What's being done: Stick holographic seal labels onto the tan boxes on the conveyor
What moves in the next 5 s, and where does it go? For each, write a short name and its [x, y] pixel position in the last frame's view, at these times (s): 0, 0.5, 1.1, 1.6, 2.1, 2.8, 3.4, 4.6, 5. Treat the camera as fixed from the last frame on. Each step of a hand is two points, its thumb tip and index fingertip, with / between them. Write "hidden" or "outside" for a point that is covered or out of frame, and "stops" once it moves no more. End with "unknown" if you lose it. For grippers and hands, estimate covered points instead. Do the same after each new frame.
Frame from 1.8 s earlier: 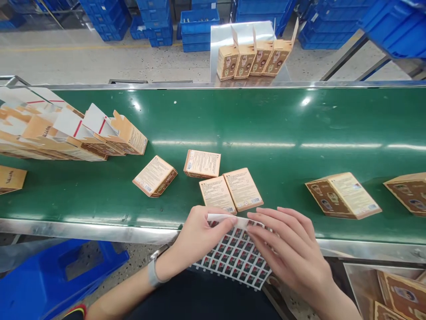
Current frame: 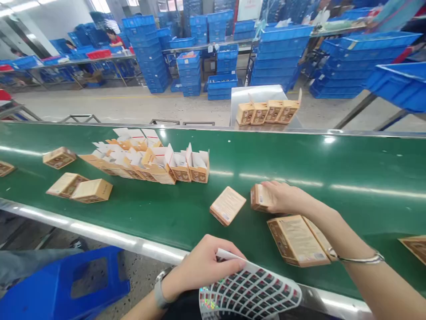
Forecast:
sheet of holographic labels: [250, 289] [210, 270] [249, 271] [292, 282] [321, 290] [237, 319] outside [214, 260] [230, 280]
tan box: [228, 205] [228, 205] [228, 205] [228, 205] [317, 212] [208, 220] [202, 218] stops
tan box: [265, 197] [263, 199] [286, 194] [317, 218] [337, 223] [230, 223] [226, 226] stops
tan box: [296, 240] [296, 240] [296, 240] [296, 240] [413, 246] [264, 236] [249, 235] stops
left hand: [242, 263]/[245, 267] [205, 246]/[208, 253] [246, 242]/[248, 249] [291, 251]/[282, 262] [334, 263]/[333, 267] [238, 276]/[239, 281] [213, 270]/[214, 272] [218, 240]/[216, 250] [225, 272]/[218, 272]
right hand: [269, 205]/[259, 186] [260, 193]/[249, 177] [274, 185]/[293, 175] [320, 224]/[325, 201] [379, 259]/[385, 237] [280, 269]/[269, 240] [247, 289]/[240, 271] [238, 252]/[228, 249] [262, 226]/[264, 231]

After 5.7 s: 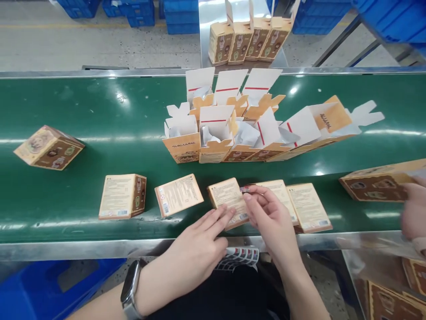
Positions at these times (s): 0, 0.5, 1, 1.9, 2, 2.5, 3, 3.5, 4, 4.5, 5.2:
sheet of holographic labels: [238, 258] [174, 263] [92, 283] outside outside outside outside [32, 255] [28, 254] outside outside
tan box: [228, 202] [225, 211] [100, 203] stops
tan box: [276, 197] [276, 197] [276, 197] [104, 200] [96, 200] [87, 189] stops
tan box: [308, 207] [308, 207] [308, 207] [115, 206] [106, 206] [108, 203] [12, 201] [50, 191] [60, 188] [86, 187] outside
tan box: [179, 196] [184, 203] [13, 194] stops
tan box: [122, 196] [122, 196] [115, 199] outside outside [2, 214] outside stops
left hand: [226, 250]/[222, 257] [156, 248]/[157, 257] [66, 266]/[77, 270] outside outside outside outside [42, 239]/[53, 233] [41, 236]/[53, 229] [8, 223]/[11, 226] outside
right hand: [245, 195]/[246, 195] [218, 218]/[250, 192] [240, 211]/[286, 185] [108, 213]/[141, 181] [98, 215]/[134, 182] [93, 203]/[137, 176] [62, 185]/[90, 186] [52, 184]/[82, 188] [78, 179]/[106, 176] [108, 198]/[95, 168] outside

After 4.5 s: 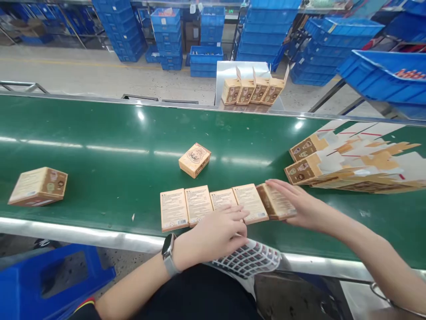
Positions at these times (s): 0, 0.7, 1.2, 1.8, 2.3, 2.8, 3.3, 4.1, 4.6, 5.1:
sheet of holographic labels: [250, 259] [262, 254] [284, 265] [293, 283] [291, 279] [310, 319] [276, 290] [262, 284] [264, 261] [272, 271]
tan box: [224, 201] [224, 201] [224, 201] [224, 201] [224, 201] [277, 216] [250, 204] stops
tan box: [250, 203] [250, 203] [250, 203] [298, 213] [302, 209] outside stops
tan box: [276, 200] outside stops
tan box: [199, 204] [199, 204] [199, 204] [199, 204] [199, 204] [263, 216] [222, 201] stops
tan box: [174, 210] [174, 210] [174, 210] [174, 210] [174, 210] [239, 219] [197, 203] stops
tan box: [194, 160] [194, 160] [194, 160] [194, 160] [194, 160] [194, 160] [263, 168] [278, 185] [268, 198] [268, 198]
left hand: [247, 239]/[241, 245] [257, 239]/[251, 249] [283, 235]/[276, 249] [291, 260]/[280, 258] [294, 256]/[283, 254] [285, 298]/[273, 306] [261, 272]/[256, 284] [258, 260]/[257, 270] [260, 237]/[256, 248] [280, 240]/[272, 250]
right hand: [283, 212]/[265, 182] [277, 243]/[273, 252] [315, 249]/[304, 250] [309, 202]/[300, 208] [312, 201]/[321, 197] [287, 228]/[272, 192] [254, 184]/[262, 151] [286, 176]/[278, 169] [281, 200]/[276, 184] [296, 244]/[285, 238]

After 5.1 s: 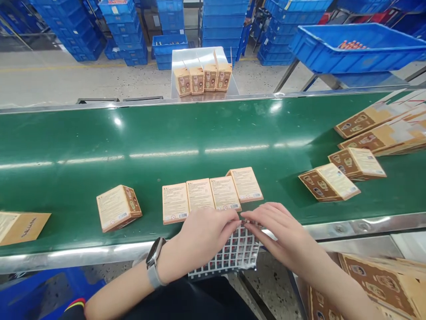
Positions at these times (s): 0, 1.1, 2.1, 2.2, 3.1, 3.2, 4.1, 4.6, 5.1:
sheet of holographic labels: [230, 250] [260, 250] [254, 280] [240, 263] [209, 242] [209, 241] [228, 250] [228, 246] [228, 246]
tan box: [225, 194] [225, 194] [201, 194] [188, 192] [212, 192] [212, 192] [239, 189] [307, 178] [307, 178]
tan box: [200, 196] [200, 196] [178, 199] [163, 199] [189, 196] stops
tan box: [175, 203] [175, 203] [152, 206] [136, 207] [163, 207] stops
tan box: [245, 184] [270, 181] [381, 169] stops
tan box: [118, 208] [118, 208] [128, 202] [112, 202] [137, 202] stops
left hand: [237, 221]/[234, 231] [269, 221]/[265, 213] [242, 273]/[236, 279] [230, 251]/[229, 255] [212, 217]/[209, 229] [213, 219]/[210, 227] [236, 230]/[235, 227] [238, 230]/[235, 229] [235, 224]/[229, 233]
right hand: [249, 222]/[239, 218] [278, 177]/[280, 179] [202, 211]/[191, 173] [191, 209]/[184, 171] [235, 226]/[226, 229] [236, 213]/[233, 216] [254, 181]/[264, 180] [243, 225]/[237, 214] [256, 235]/[247, 235]

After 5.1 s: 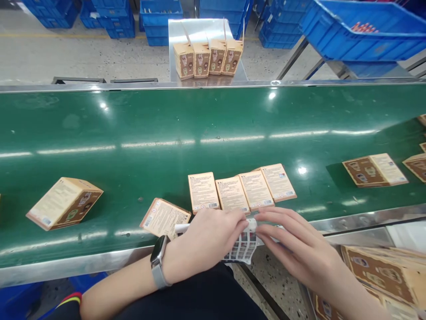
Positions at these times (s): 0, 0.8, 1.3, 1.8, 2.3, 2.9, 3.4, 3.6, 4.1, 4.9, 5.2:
sheet of holographic labels: [238, 244] [208, 238] [192, 240] [194, 233] [220, 266] [143, 242] [167, 245] [171, 239] [193, 235] [191, 242] [195, 244]
tan box: [256, 188] [256, 188] [230, 186] [243, 182] [359, 167] stops
tan box: [232, 195] [232, 195] [232, 195] [232, 195] [232, 195] [232, 195] [232, 195] [267, 183] [230, 174] [207, 176] [207, 176]
tan box: [203, 192] [203, 192] [203, 192] [203, 192] [203, 192] [203, 192] [203, 192] [203, 192] [210, 175] [242, 192] [242, 192]
tan box: [165, 219] [165, 219] [165, 219] [165, 219] [165, 219] [195, 225] [194, 193] [205, 186] [189, 177] [214, 188] [214, 188]
tan box: [65, 204] [65, 204] [65, 204] [65, 204] [65, 204] [161, 193] [188, 191] stops
left hand: [244, 221]/[237, 229] [235, 234]/[230, 234] [223, 231]/[227, 230] [243, 228]/[241, 214] [223, 246]/[213, 260] [153, 219]/[150, 232] [179, 231]/[176, 241] [203, 225]/[199, 226] [196, 217]/[194, 227] [207, 220]/[204, 213] [209, 221]/[209, 223]
right hand: [267, 233]/[258, 234] [237, 186]/[239, 160] [242, 181]/[240, 183] [251, 180]/[255, 184] [248, 210]/[241, 176] [211, 222]/[201, 208] [268, 195]/[254, 161] [277, 186]/[260, 160] [231, 188]/[220, 152] [208, 211]/[205, 201] [214, 223]/[209, 217]

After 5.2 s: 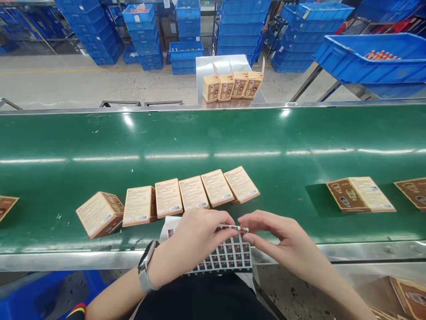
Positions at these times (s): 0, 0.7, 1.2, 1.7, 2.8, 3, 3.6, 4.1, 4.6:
sheet of holographic labels: [223, 252] [237, 246] [224, 231] [233, 230] [243, 253] [248, 257] [270, 260] [271, 265] [308, 270]
tan box: [242, 184] [242, 184] [274, 183] [282, 183] [318, 182] stops
tan box: [217, 188] [217, 188] [217, 188] [217, 188] [217, 188] [217, 188] [217, 188] [301, 201] [318, 200]
left hand: [236, 230]/[235, 232] [248, 220]/[244, 230] [278, 234]/[268, 233] [278, 233]/[276, 225] [251, 237]/[252, 244] [256, 235]/[254, 242] [278, 255]/[271, 253] [289, 248]/[281, 244] [322, 255]/[309, 255]
right hand: [243, 230]/[237, 225] [264, 226]/[253, 225] [281, 176]/[279, 184] [285, 178]/[286, 182] [268, 222]/[263, 196] [269, 237]/[261, 236] [307, 201]/[302, 203] [303, 197]/[302, 201] [324, 221]/[316, 215]

